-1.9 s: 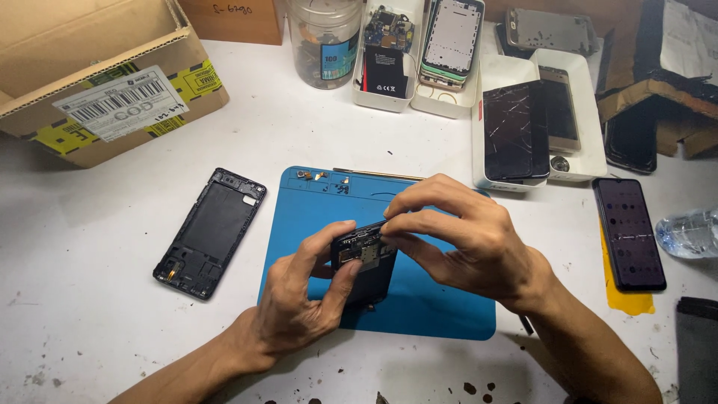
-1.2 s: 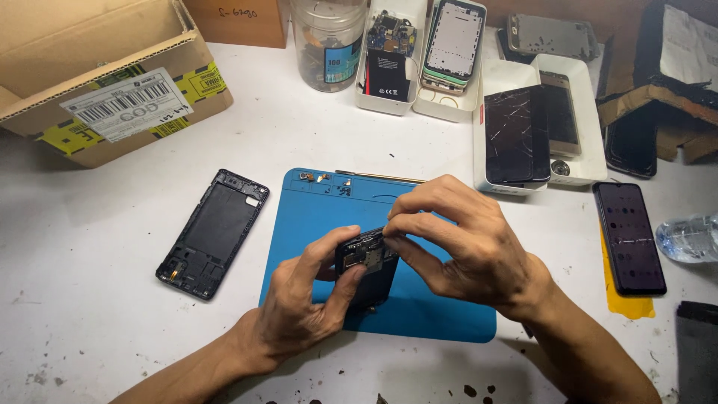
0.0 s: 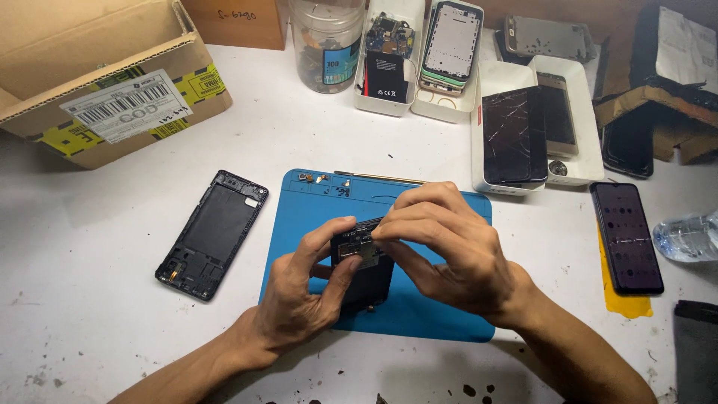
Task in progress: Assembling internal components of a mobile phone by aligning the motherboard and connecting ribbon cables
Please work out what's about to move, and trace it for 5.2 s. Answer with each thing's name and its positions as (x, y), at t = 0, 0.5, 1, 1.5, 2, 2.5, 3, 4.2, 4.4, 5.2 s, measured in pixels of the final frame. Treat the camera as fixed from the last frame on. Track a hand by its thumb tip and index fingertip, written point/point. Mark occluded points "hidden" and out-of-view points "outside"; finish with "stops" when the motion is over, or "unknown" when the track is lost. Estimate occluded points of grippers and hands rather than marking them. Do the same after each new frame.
left hand: (355, 264)/(346, 221) (355, 265)/(348, 224) (355, 264)/(347, 221) (354, 264)/(345, 221) (357, 268)/(346, 221) (359, 271)/(353, 233) (356, 274)/(349, 227) (359, 272)/(342, 218) (360, 273)/(354, 226) (346, 250)/(344, 200)
right hand: (376, 241)/(380, 232) (385, 227)/(387, 205) (392, 233)/(392, 229) (377, 224)/(377, 220) (380, 227)/(378, 226) (382, 231)/(382, 228) (387, 234)/(386, 227) (381, 237)/(377, 229) (381, 236)/(378, 228) (383, 226)/(373, 212)

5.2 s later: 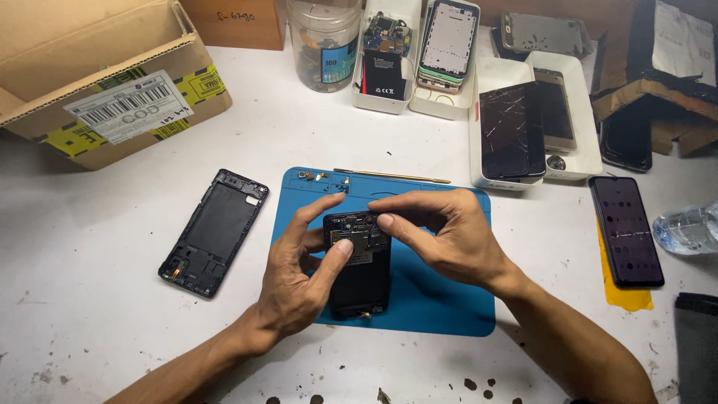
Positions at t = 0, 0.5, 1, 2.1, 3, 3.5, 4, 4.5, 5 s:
opened black phone with exposed motherboard: (358, 265) (359, 266) (360, 269) (358, 272) (355, 285) stops
left hand: (346, 245)/(343, 196) (348, 246)/(350, 211) (351, 249)/(354, 216) (338, 235)/(347, 220) (351, 239)/(344, 234) (354, 238)/(345, 237) (345, 235)/(347, 230) (347, 239)/(353, 238) (351, 252)/(349, 226)
right hand: (382, 221)/(372, 208) (371, 227)/(371, 216) (370, 225)/(371, 221) (381, 226)/(366, 213) (372, 238)/(357, 228) (369, 238)/(354, 224) (371, 239)/(359, 227) (371, 242)/(356, 230) (369, 233)/(359, 215)

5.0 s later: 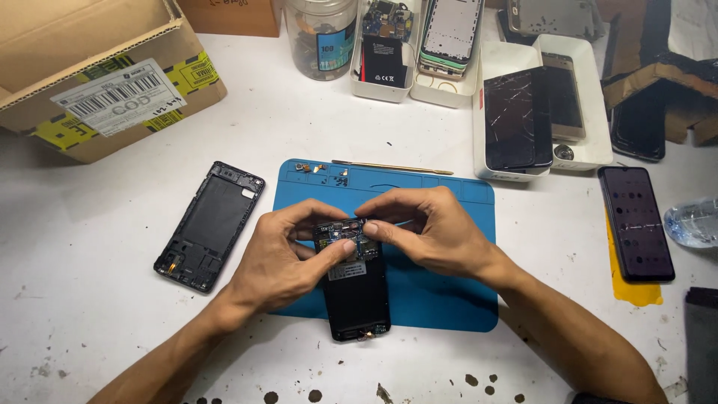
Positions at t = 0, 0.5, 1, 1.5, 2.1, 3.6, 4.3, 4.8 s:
left hand: (348, 245)/(346, 219) (348, 246)/(345, 219) (349, 246)/(346, 220) (361, 262)/(343, 211) (358, 278)/(358, 255) (362, 270)/(354, 240) stops
right hand: (366, 226)/(356, 208) (366, 239)/(356, 216) (372, 229)/(358, 212) (368, 257)/(367, 233) (372, 277)/(369, 256) (389, 249)/(370, 251) (376, 266)/(382, 228) (384, 249)/(378, 248)

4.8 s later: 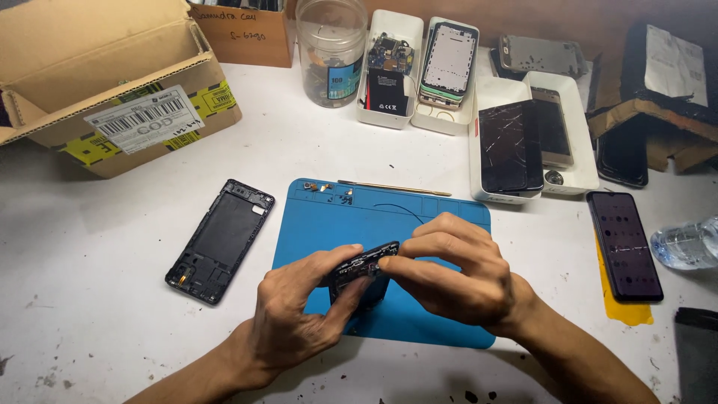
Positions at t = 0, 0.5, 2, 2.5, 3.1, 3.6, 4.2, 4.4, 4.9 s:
opened black phone with exposed motherboard: (363, 281) (362, 283) (366, 290) (371, 290) (374, 287) (375, 289) (373, 287) (372, 283) (369, 279)
left hand: (368, 281)/(359, 249) (367, 280)/(360, 252) (377, 286)/(368, 270) (375, 292)/(372, 274) (377, 288)/(373, 271) (392, 291)/(390, 253) (387, 288)/(389, 241) (382, 288)/(386, 240) (383, 284)/(381, 235)
right hand: (390, 262)/(384, 260) (394, 263)/(388, 262) (391, 264)/(401, 263) (387, 268)/(399, 261) (390, 265)/(401, 262) (388, 292)/(393, 273) (394, 285)/(397, 266) (390, 288)/(390, 270) (392, 281)/(393, 264)

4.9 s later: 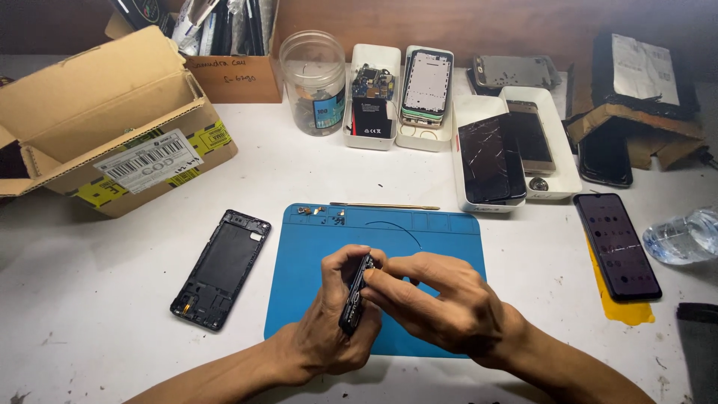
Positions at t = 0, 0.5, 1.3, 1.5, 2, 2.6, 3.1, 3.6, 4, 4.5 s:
opened black phone with exposed motherboard: (356, 295) (357, 296) (362, 297) (364, 292) (369, 280) stops
left hand: (373, 299)/(366, 252) (370, 300)/(368, 254) (381, 302)/(371, 268) (378, 298)/(369, 271) (379, 278)/(388, 263) (379, 273)/(382, 261) (379, 278)/(384, 270) (385, 275)/(388, 267) (382, 276)/(387, 267) (373, 260)/(374, 258)
right hand: (376, 295)/(375, 278) (389, 289)/(372, 281) (389, 271)/(372, 269) (387, 276)/(376, 262) (395, 261)/(381, 248) (388, 256)/(389, 243) (386, 263)/(382, 254) (392, 265)/(388, 249) (394, 256)/(385, 251) (390, 271)/(385, 230)

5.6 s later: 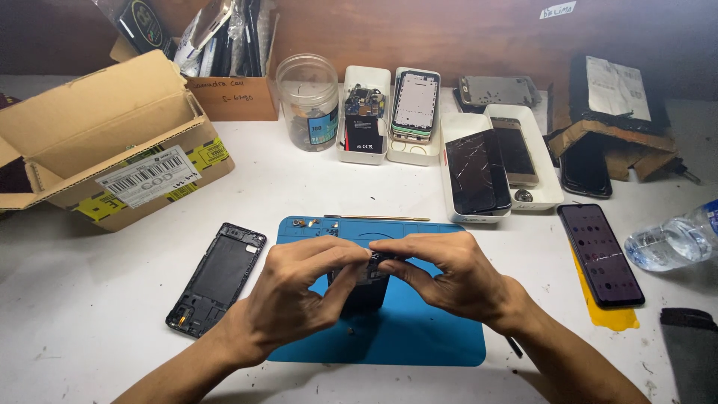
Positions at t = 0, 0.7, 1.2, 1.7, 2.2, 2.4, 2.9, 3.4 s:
left hand: (363, 262)/(370, 260) (352, 262)/(372, 264) (369, 265)/(372, 258) (368, 267)/(373, 258) (363, 272)/(367, 264) (363, 269)/(365, 264) (359, 281)/(371, 250) (352, 269)/(362, 253)
right hand: (384, 270)/(374, 246) (381, 272)/(375, 249) (379, 271)/(370, 253) (380, 271)/(372, 253) (377, 276)/(370, 255) (375, 276)/(370, 255) (376, 263)/(372, 250) (373, 260)/(372, 248)

